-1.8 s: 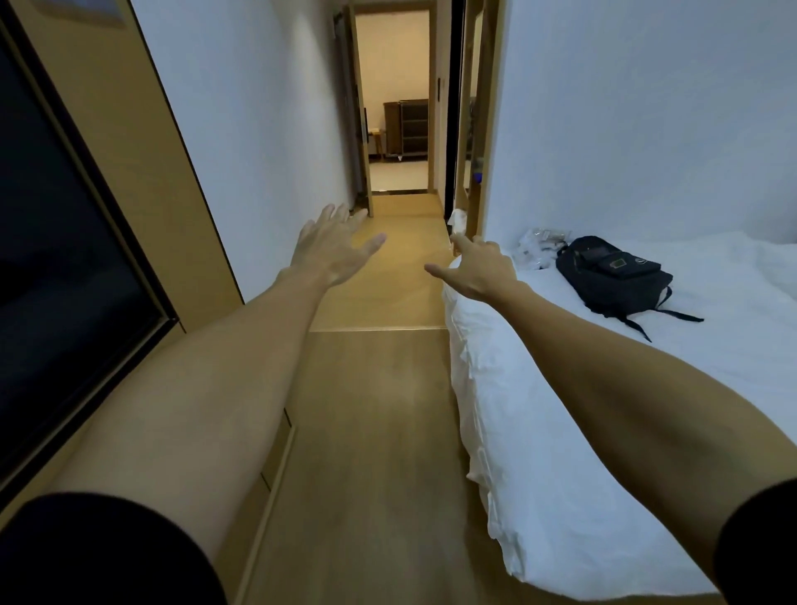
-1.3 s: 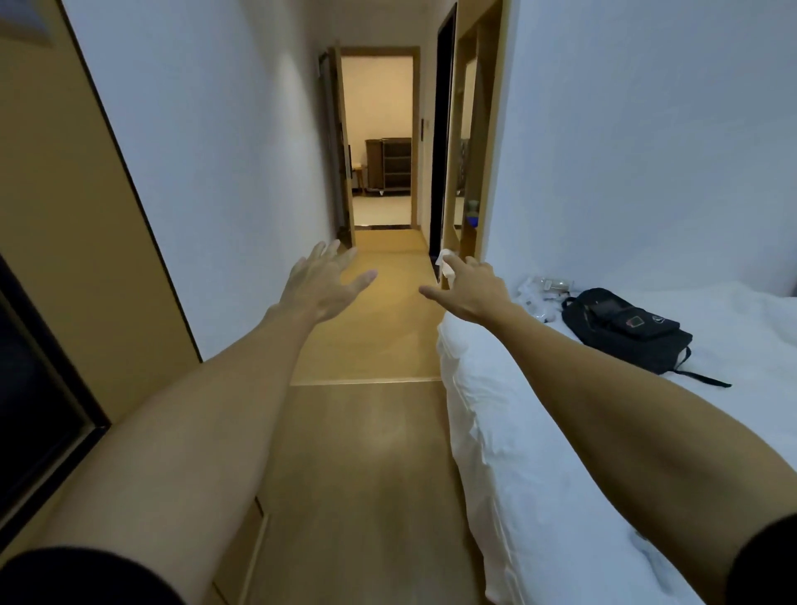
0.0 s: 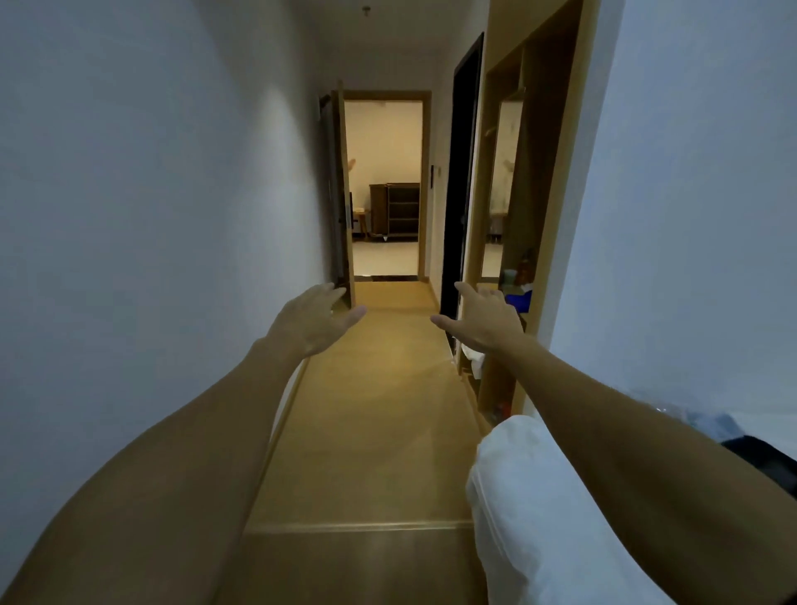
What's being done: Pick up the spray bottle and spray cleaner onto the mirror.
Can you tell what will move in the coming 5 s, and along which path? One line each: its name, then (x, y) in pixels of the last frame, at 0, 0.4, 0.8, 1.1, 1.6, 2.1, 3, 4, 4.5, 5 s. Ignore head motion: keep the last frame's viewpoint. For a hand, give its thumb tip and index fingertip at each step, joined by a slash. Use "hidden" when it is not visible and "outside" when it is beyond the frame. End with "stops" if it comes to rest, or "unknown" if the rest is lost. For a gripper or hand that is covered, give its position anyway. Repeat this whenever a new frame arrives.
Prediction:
left hand: (363, 307)/(342, 285) (359, 249)/(348, 237) (373, 237)/(366, 227) (381, 219)/(376, 212) (378, 203)/(377, 197) (412, 202)/(411, 196) (480, 196)/(489, 189) (519, 267)/(538, 275) unknown
right hand: (433, 316)/(458, 281) (400, 258)/(423, 236) (409, 237)/(430, 225) (409, 219)/(427, 207) (401, 211)/(418, 202) (428, 208)/(444, 199) (485, 199)/(502, 189) (530, 244)/(554, 252) (548, 267)/(567, 272) (542, 253)/(554, 256)

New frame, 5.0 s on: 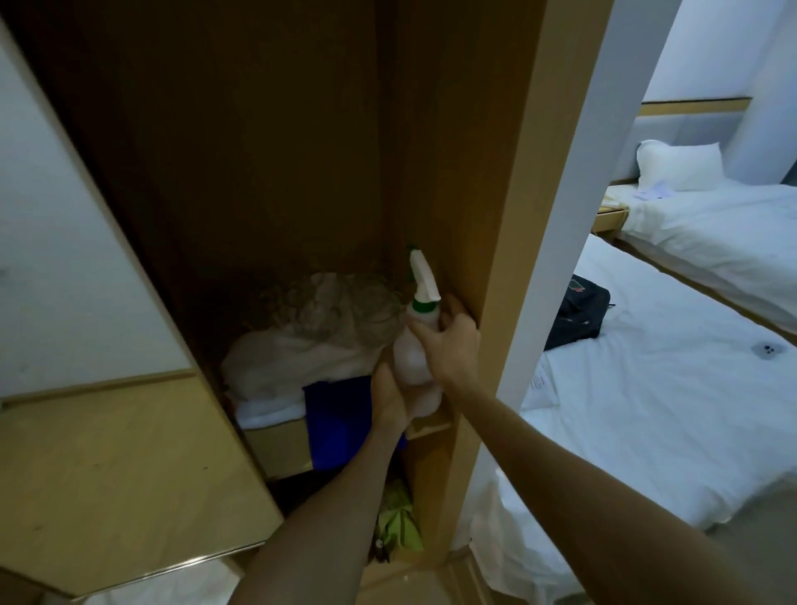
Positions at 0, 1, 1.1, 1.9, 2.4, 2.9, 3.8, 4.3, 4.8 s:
white spray bottle with green collar: (418, 352) outside outside hidden hidden hidden hidden hidden hidden
left hand: (421, 353)/(410, 338) outside/(244, 534) outside/(162, 558) outside outside outside outside unknown
right hand: (407, 315)/(426, 300) (189, 394)/(152, 457) outside unknown

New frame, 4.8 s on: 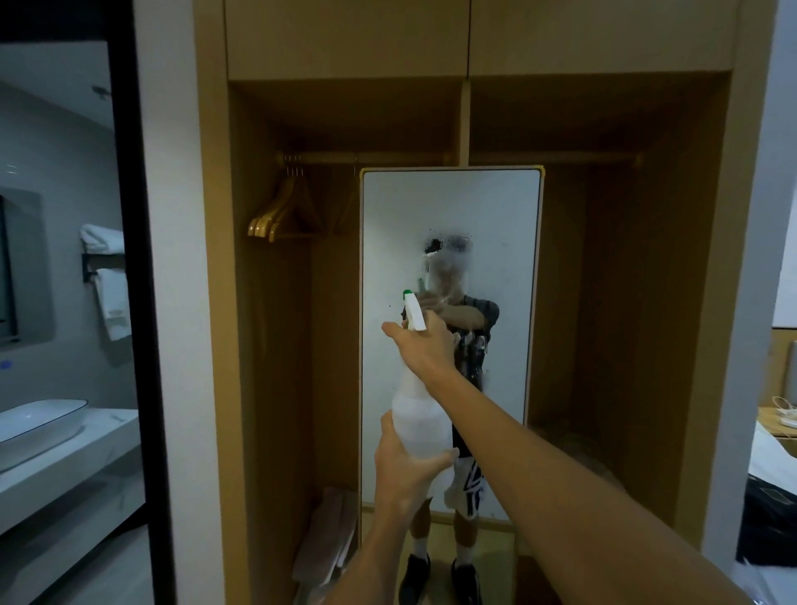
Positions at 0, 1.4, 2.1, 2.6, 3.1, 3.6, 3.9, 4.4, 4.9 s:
white spray bottle with green collar: (421, 409) (442, 516) (494, 538) (506, 571) outside outside outside outside outside
left hand: (460, 453)/(411, 405) (497, 565)/(428, 508) (548, 602)/(477, 527) outside/(484, 585) outside outside outside outside outside
right hand: (386, 323)/(405, 325) (418, 421)/(428, 419) (475, 429)/(489, 428) (483, 465)/(496, 461) (498, 540)/(508, 541) (427, 564)/(441, 560) (404, 580)/(415, 582) (409, 572)/(415, 570) (414, 554)/(422, 554)

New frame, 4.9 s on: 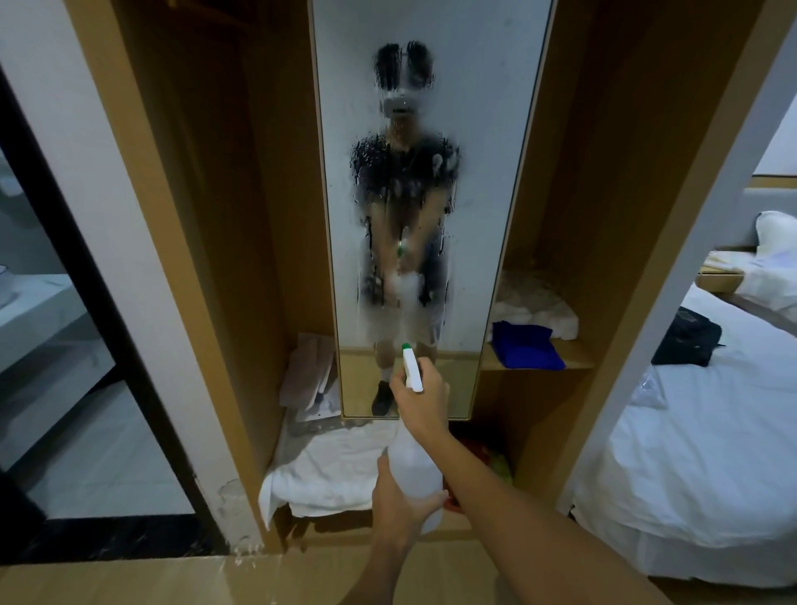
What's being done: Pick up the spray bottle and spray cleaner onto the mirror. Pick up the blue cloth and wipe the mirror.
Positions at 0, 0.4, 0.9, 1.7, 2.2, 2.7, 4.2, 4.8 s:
white spray bottle with green collar: (415, 452) (422, 429) (432, 312) (541, 253) (624, 259) (611, 241) (588, 308) (594, 307)
left hand: (458, 491)/(399, 451) (450, 476)/(413, 440) (464, 364)/(415, 314) (561, 305)/(510, 253) (640, 306)/(580, 262) (618, 276)/(582, 250) (593, 330)/(568, 311) (540, 261)/(528, 241)
right hand: (396, 373)/(403, 372) (400, 346)/(408, 344) (409, 223)/(428, 232) (534, 184)/(545, 166) (614, 198)/(633, 179) (611, 192)/(626, 176) (582, 272)/(602, 265) (556, 238)/(563, 230)

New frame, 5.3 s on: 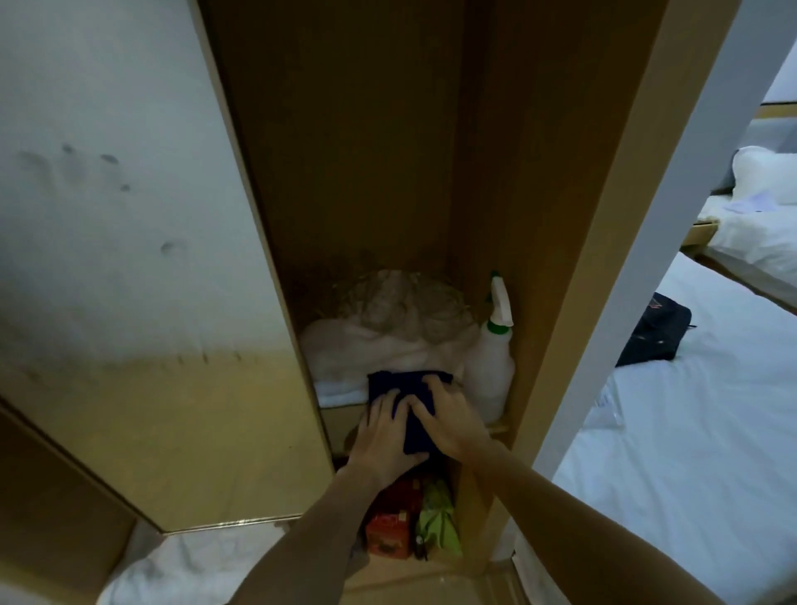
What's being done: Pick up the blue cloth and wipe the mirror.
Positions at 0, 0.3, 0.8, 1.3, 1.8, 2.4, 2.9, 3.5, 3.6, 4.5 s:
blue cloth: (410, 405) (410, 407) (413, 390) (409, 355) (271, 431) outside outside outside outside outside
left hand: (426, 450)/(407, 391) (395, 467)/(401, 423) (392, 391)/(398, 374) (387, 332)/(396, 320) (177, 401)/(214, 380) outside outside unknown
right hand: (411, 397)/(423, 381) (437, 499)/(429, 450) (444, 406)/(431, 384) (454, 347)/(437, 317) (307, 409)/(275, 357) outside outside unknown

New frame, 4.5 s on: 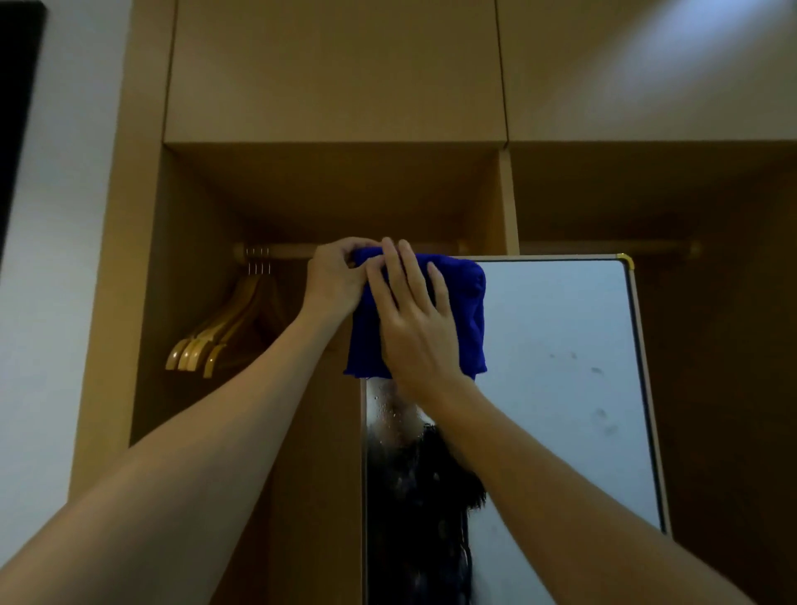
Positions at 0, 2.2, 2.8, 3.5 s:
blue cloth: (417, 314) (595, 310) (404, 315) (596, 311)
left hand: (378, 255)/(384, 245) (365, 245)/(370, 259) stops
right hand: (383, 310)/(380, 265) (566, 301)/(574, 258) (367, 310)/(379, 260) (584, 299)/(602, 258)

